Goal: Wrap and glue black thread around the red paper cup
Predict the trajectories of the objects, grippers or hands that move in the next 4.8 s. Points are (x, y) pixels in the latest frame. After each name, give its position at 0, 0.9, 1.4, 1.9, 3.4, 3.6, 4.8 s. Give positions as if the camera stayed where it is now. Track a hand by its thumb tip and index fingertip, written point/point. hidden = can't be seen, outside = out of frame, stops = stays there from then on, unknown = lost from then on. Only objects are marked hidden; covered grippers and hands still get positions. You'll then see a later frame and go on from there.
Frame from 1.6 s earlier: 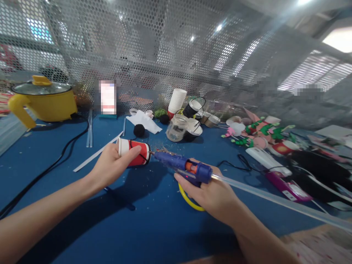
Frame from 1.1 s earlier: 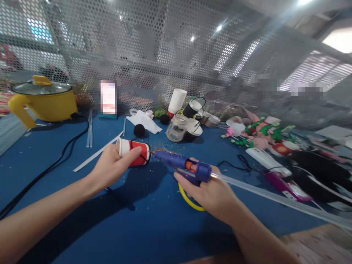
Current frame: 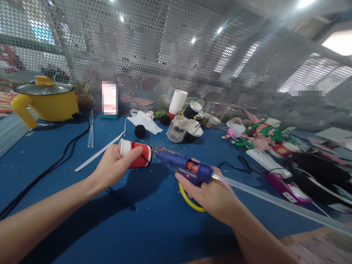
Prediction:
blue hot glue gun: (186, 167) (186, 169) (185, 169) (186, 170) (180, 174) stops
right hand: (181, 173)/(178, 175) (178, 176)/(176, 172) (177, 176)/(178, 174) (177, 176)/(178, 176) (176, 179)/(177, 181) stops

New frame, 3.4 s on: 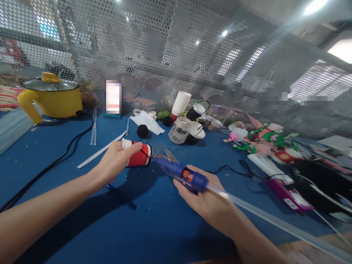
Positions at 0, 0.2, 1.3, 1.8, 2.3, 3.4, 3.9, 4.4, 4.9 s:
blue hot glue gun: (182, 175) (182, 175) (185, 174) (188, 171) (191, 169) (191, 167) (191, 166) (191, 168) (191, 171)
black thread: (146, 154) (146, 154) (147, 153) (147, 155) (148, 157) (149, 162) (149, 162) (149, 161) (148, 158)
left hand: (143, 144)/(134, 157) (144, 144)/(136, 156) (144, 145)/(133, 157) (145, 149)/(136, 163) (145, 152)/(132, 166) (146, 158)/(135, 171) (147, 158)/(142, 169) (146, 156)/(141, 166) (146, 151)/(135, 165)
right hand: (177, 180)/(179, 182) (178, 181)/(179, 183) (179, 180)/(179, 179) (182, 179)/(179, 180) (184, 176)/(181, 177) (185, 177)/(181, 176) (185, 173)/(182, 172) (184, 176)/(181, 175) (185, 177)/(181, 180)

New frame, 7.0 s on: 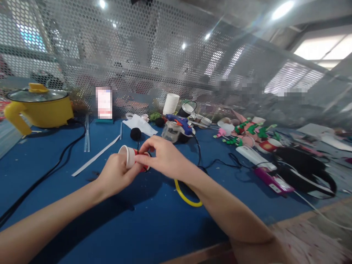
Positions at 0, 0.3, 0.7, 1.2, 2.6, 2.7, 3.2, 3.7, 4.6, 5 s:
red paper cup: (132, 158) (132, 159) (138, 162) (140, 163) (138, 161) (138, 161) (138, 161) (139, 159) (143, 165) (142, 169)
black thread: (138, 149) (139, 149) (155, 154) (155, 153) (153, 155) (153, 155) (153, 155) (157, 155) (157, 163) (152, 173)
left hand: (143, 161)/(141, 168) (144, 164)/(140, 171) (146, 156)/(141, 164) (147, 158)/(139, 168) (145, 159)/(138, 170) (145, 159)/(139, 171) (144, 159)/(143, 167) (146, 167)/(152, 165) (151, 164)/(154, 164) (151, 163)/(149, 171)
right hand: (137, 154)/(143, 154) (140, 156)/(143, 160) (154, 141)/(152, 136) (153, 142)/(151, 138) (151, 147)/(147, 145) (151, 147)/(147, 146) (149, 148)/(145, 147) (156, 145)/(158, 159) (164, 155)/(161, 161) (162, 165)/(145, 161)

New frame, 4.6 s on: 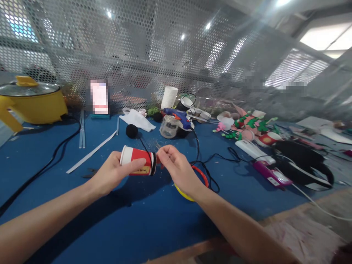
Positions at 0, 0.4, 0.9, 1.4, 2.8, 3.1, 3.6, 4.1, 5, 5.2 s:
red paper cup: (138, 161) (138, 165) (135, 161) (134, 160) (127, 151) stops
blue hot glue gun: (179, 117) (179, 117) (179, 117) (182, 106) (171, 153) (169, 156) (168, 160) (169, 160) (170, 158) (170, 157)
black thread: (153, 159) (148, 169) (145, 166) (145, 164) (138, 152) stops
left hand: (146, 160)/(150, 160) (147, 159)/(145, 167) (144, 156)/(141, 163) (143, 155)/(139, 162) (136, 147)/(127, 157) (135, 146)/(128, 155) (135, 146)/(126, 156) (135, 147)/(124, 158) (137, 148)/(128, 158) (137, 149)/(127, 161)
right hand: (160, 150)/(157, 157) (158, 160)/(140, 157) (182, 111)/(187, 117) (180, 117)/(181, 118) (164, 165)/(167, 170) (164, 167)/(169, 175) (165, 171)/(172, 179) (167, 172)/(169, 172) (168, 168)/(168, 168) (168, 168)/(171, 173)

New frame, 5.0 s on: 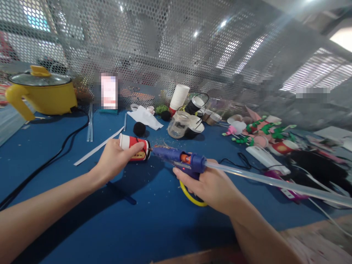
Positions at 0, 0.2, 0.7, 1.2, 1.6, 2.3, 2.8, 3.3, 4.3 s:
blue hot glue gun: (181, 158) (182, 157) (183, 154) (182, 156) (180, 159) (177, 164) (183, 157) (185, 152) (189, 113)
left hand: (145, 144)/(135, 155) (146, 146)/(135, 157) (146, 150)/(137, 160) (146, 146)/(136, 157) (144, 145)/(134, 155) (143, 144)/(134, 153) (146, 147)/(135, 157) (147, 153)/(141, 161) (143, 144)/(133, 154)
right hand: (176, 169)/(176, 168) (176, 168)/(179, 173) (176, 163)/(179, 172) (175, 166)/(177, 170) (177, 171)/(174, 167) (175, 175)/(181, 181) (176, 168)/(179, 174) (177, 162)/(178, 171) (186, 112)/(184, 117)

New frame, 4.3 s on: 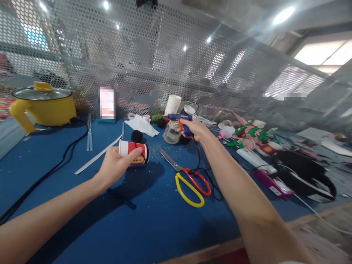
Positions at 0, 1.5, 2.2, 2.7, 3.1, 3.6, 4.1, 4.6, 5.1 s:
red paper cup: (134, 153) (141, 160) (142, 160) (141, 161) (141, 160) stops
black thread: (145, 155) (156, 154) stops
left hand: (142, 150)/(133, 160) (149, 158)/(146, 162) (153, 163)/(149, 163) (151, 155)/(149, 158) (151, 161)/(148, 165) (151, 161)/(150, 164) (151, 159)/(147, 162) (149, 157)/(145, 162) (147, 153)/(142, 160)
right hand: (180, 120)/(178, 124) (156, 143)/(154, 139) (155, 145)/(152, 142) (153, 147)/(151, 145) (154, 147)/(152, 145) (154, 148)/(151, 146) (153, 150)/(151, 148) (154, 151)/(150, 149) (154, 153)/(150, 150)

